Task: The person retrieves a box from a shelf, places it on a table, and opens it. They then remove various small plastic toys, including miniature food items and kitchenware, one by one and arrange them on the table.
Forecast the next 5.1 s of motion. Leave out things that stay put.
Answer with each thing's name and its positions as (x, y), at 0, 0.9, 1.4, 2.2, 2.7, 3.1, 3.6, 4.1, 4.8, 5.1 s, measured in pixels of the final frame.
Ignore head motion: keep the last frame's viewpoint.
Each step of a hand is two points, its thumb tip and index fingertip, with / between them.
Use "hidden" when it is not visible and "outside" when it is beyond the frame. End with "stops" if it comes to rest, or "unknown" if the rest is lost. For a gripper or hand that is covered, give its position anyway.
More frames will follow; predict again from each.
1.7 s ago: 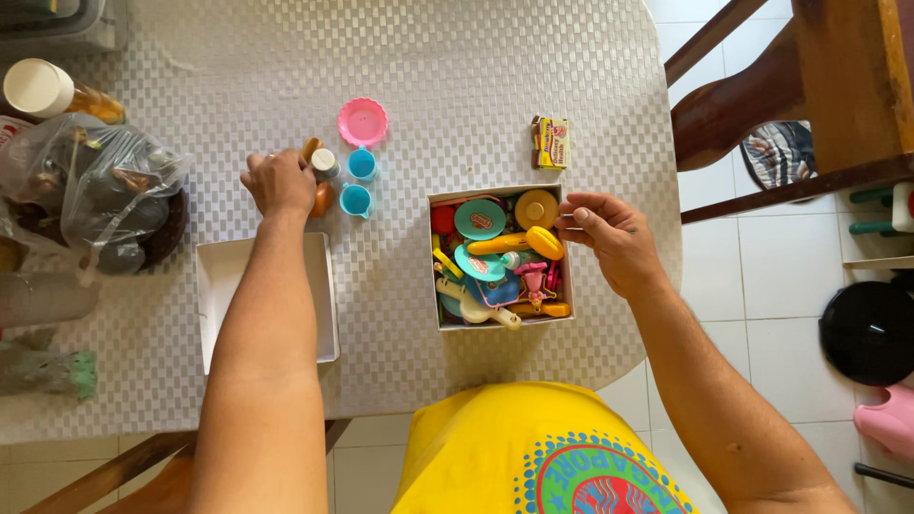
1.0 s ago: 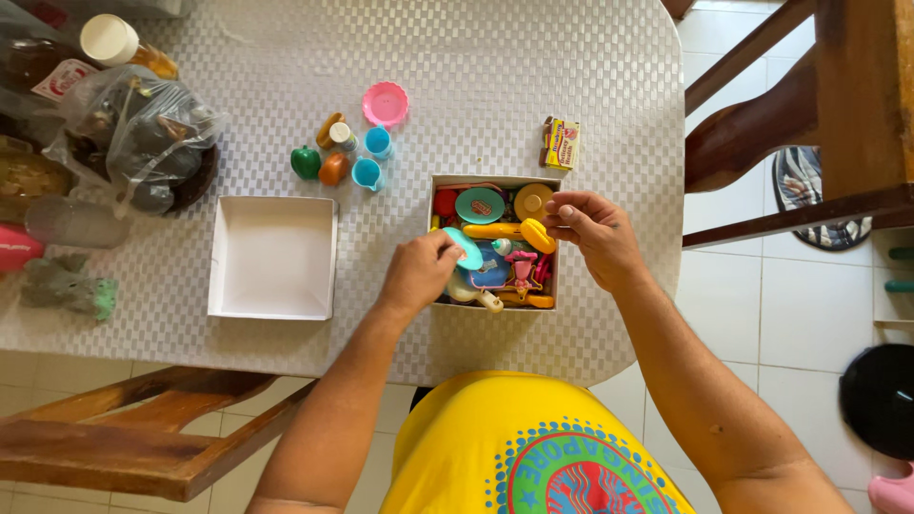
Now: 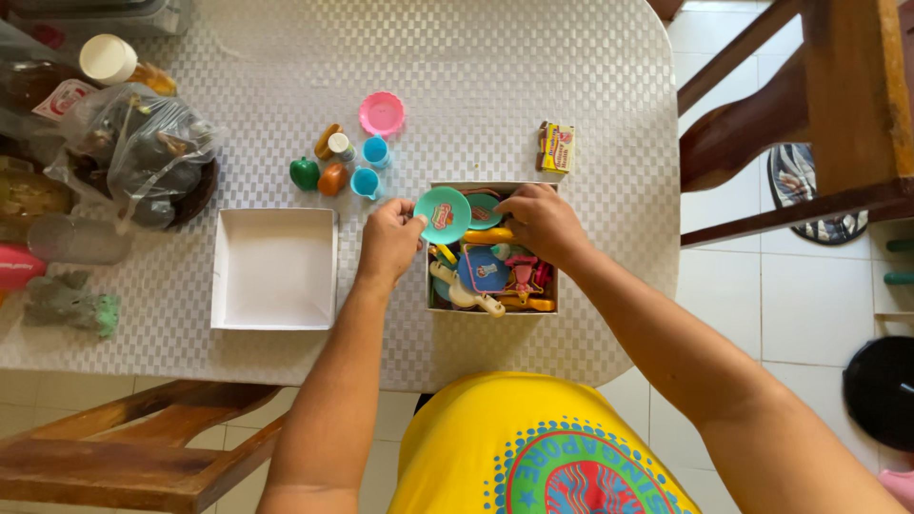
teal toy plate with logo: (443, 216) (424, 238) (507, 228) (543, 220) (536, 221) (540, 220) (513, 226) (528, 204) stops
dark blue toy plate: (483, 270) (483, 270) (483, 270) (477, 267) (460, 215) (458, 233) (483, 221) (497, 207) stops
light blue patterned toy plate: (443, 287) (443, 287) (443, 287) (443, 287) (443, 287) (443, 287) (457, 278) (471, 269) (458, 266) (458, 241)
left hand: (425, 216)/(425, 214) (406, 241)/(408, 240) (490, 228)/(487, 226) (475, 266)/(462, 245) (441, 226)/(442, 217) (434, 231)/(446, 224) (480, 230)/(492, 229) (463, 291)/(461, 280) (438, 253)/(445, 238) (437, 234)/(439, 224)
right hand: (507, 224)/(499, 212) (486, 206)/(492, 195) (535, 231)/(532, 225) (563, 224)/(563, 218) (554, 222)/(555, 217) (560, 221)/(557, 216) (531, 224)/(530, 216) (544, 203)/(552, 194) (550, 203)/(556, 194) (544, 206)/(547, 195)

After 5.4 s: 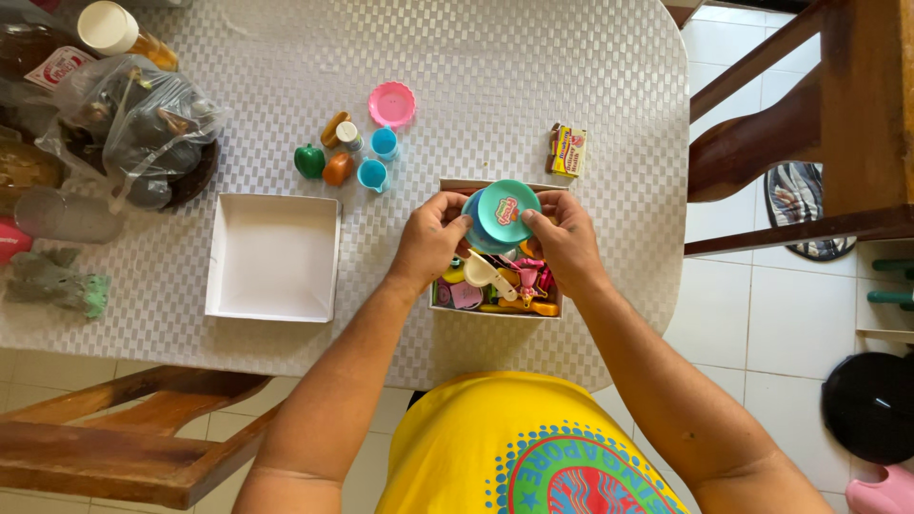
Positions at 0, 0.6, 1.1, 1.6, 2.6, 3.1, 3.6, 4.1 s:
teal toy plate with logo: (508, 210) (508, 164) (479, 154) (455, 188) hidden hidden hidden hidden
light blue patterned toy plate: (483, 228) (484, 181) (456, 173) (444, 191) hidden hidden hidden hidden
pink scalloped toy plate: (391, 104) (401, 101) (433, 92) (453, 157) (407, 103) stops
yellow smiley toy thermometer: (496, 233) (496, 233) (496, 233) (496, 233) (496, 233) (520, 237) (518, 221) (514, 247)
left hand: (469, 216)/(475, 209) (392, 99)/(389, 80) (411, 88)/(415, 80) (440, 152)/(443, 140) (390, 91)/(392, 74) (502, 234)/(506, 231) (500, 260)/(502, 242) (518, 290)/(510, 264)
right hand: (524, 211)/(530, 203) (518, 165)/(521, 157) (486, 154)/(490, 148) (488, 147)/(459, 157) (547, 175)/(541, 164) (592, 182)/(577, 170) (589, 204)/(575, 190) (538, 225)/(519, 205)

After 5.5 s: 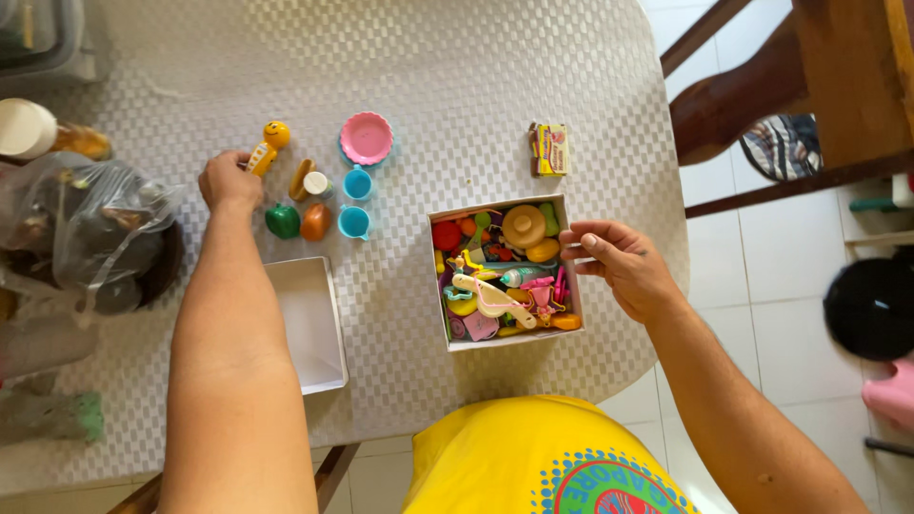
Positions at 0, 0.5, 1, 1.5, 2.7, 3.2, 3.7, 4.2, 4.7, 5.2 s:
pink scalloped toy plate: (366, 137) (366, 137) (366, 137) (366, 137) (366, 137) (366, 137) (366, 137) (366, 137) (366, 137) (359, 92)
thin pink plastic frame: hidden hidden (499, 270) (500, 259) (548, 145) stops
pink princess figure: (541, 297) (541, 297) (541, 297) (541, 297) (541, 297) (524, 274) (526, 268) (533, 267) (475, 236) (386, 145)
left hand: (251, 177)/(250, 160) (367, 197)/(380, 187) (478, 287)/(478, 270) (481, 292)/(479, 282) (501, 303)/(502, 287) (516, 274)/(516, 273) (513, 283)/(515, 292) (524, 295)/(509, 281) (463, 233)/(452, 207) (332, 106)/(336, 97)
right hand: (589, 236)/(574, 230) (576, 237)/(563, 231) (566, 242)/(548, 236) (547, 257)/(536, 262) (590, 196)/(583, 194) (562, 275)/(546, 257) (543, 267)/(528, 230) (544, 252)/(527, 238) (485, 218)/(467, 195) (516, 232)/(500, 214)

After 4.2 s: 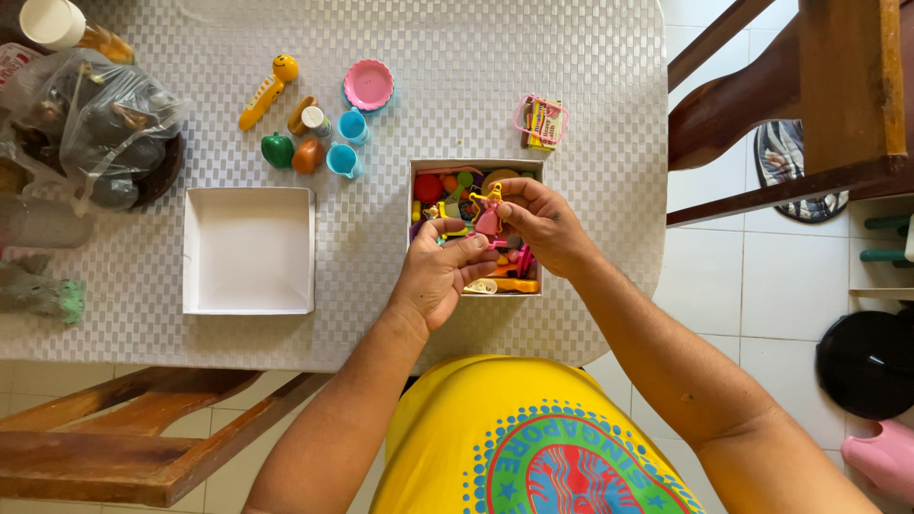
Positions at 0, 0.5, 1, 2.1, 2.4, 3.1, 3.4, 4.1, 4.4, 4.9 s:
pink scalloped toy plate: (368, 84) (368, 84) (367, 40) (360, 82) (373, 76) stops
pink princess figure: (488, 213) (436, 170) (363, 67) (363, 67) (363, 67) (428, 75) (422, 97) (405, 170) (412, 180) (308, 28)
left hand: (476, 238)/(467, 226) (430, 172)/(424, 147) (339, 47)/(344, 39) (337, 73)/(346, 54) (355, 67)/(369, 46) (421, 81)/(425, 79) (426, 129)/(430, 132) (407, 158)/(412, 123) (416, 164)/(418, 135) (315, 26)/(297, 5)
right hand: (504, 204)/(493, 191) (452, 160)/(443, 140) (482, 181)/(471, 165) (494, 189)/(485, 177) (509, 194)/(499, 181) (482, 161)/(478, 142) (438, 123)/(433, 108) (436, 168)/(417, 170) (434, 193)/(414, 182) (528, 209)/(508, 185)

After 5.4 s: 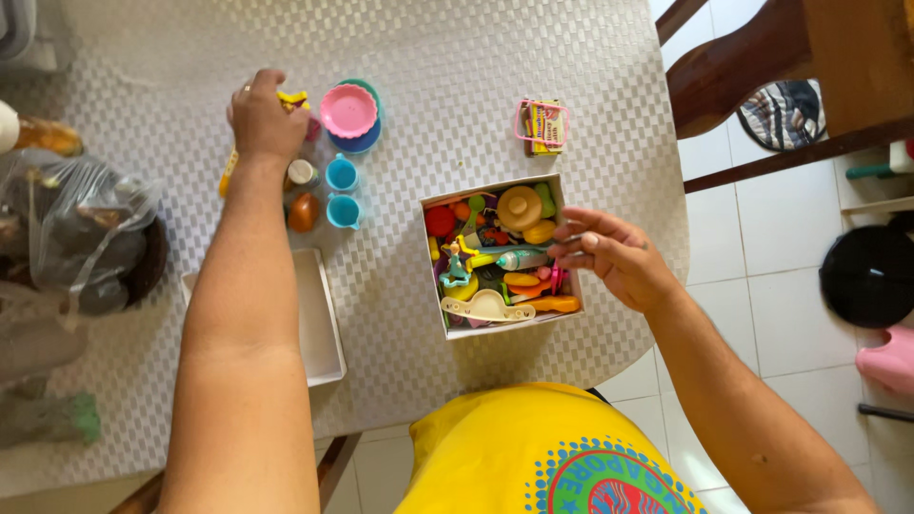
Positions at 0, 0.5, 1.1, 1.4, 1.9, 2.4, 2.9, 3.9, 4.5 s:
mint green toy tube: hidden (523, 260) (517, 250) (517, 246) (523, 242) (449, 225) (232, 162) (262, 191) (262, 191)
teal princess figure: (456, 266) (456, 266) (456, 266) (456, 266) (456, 266) (456, 266) (456, 266) (466, 266) (480, 261)
left hand: (298, 105)/(282, 78) (499, 274)/(503, 258) (510, 251)/(504, 242) (499, 237)/(495, 224) (521, 242)/(515, 218) (455, 219)/(454, 208) (242, 178)/(220, 162) (454, 255)/(466, 251) (465, 256)/(468, 242)
right hand: (589, 239)/(567, 213) (548, 213)/(533, 200) (530, 256)/(513, 236) (529, 258)/(509, 233) (539, 249)/(515, 229) (516, 265)/(502, 225) (516, 231)/(503, 208) (579, 209)/(565, 193) (570, 211)/(554, 197)

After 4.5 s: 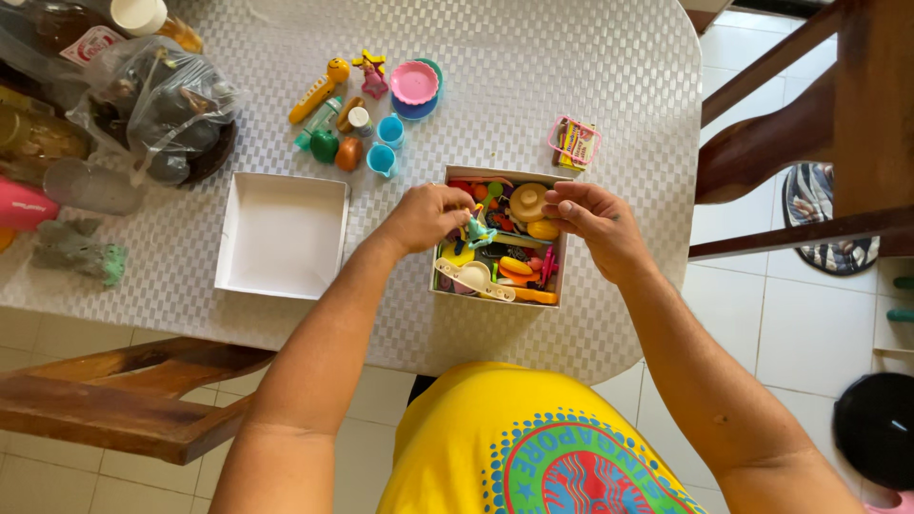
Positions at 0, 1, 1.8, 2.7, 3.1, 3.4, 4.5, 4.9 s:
teal princess figure: (477, 228) (372, 89) hidden (372, 103) stops
small white square piece: hidden (471, 217) (471, 217) (504, 207) (583, 137) stops
light blue toy scissors: (517, 240) (517, 240) (517, 240) (517, 240) (517, 240) (517, 240) (533, 219) (525, 193)
left hand: (465, 217)/(472, 208) (363, 77)/(363, 68) (389, 92)/(397, 87) (502, 212)/(500, 209) (465, 225)/(462, 221) (437, 230)/(435, 228) (502, 228)/(502, 222) (497, 224)/(500, 220)
right hand: (566, 203)/(558, 190) (585, 206)/(580, 194) (572, 197)/(566, 184) (522, 204)/(518, 199) (590, 134)/(594, 132) (589, 139)/(594, 134) (599, 198)/(601, 191) (567, 178)/(555, 173)

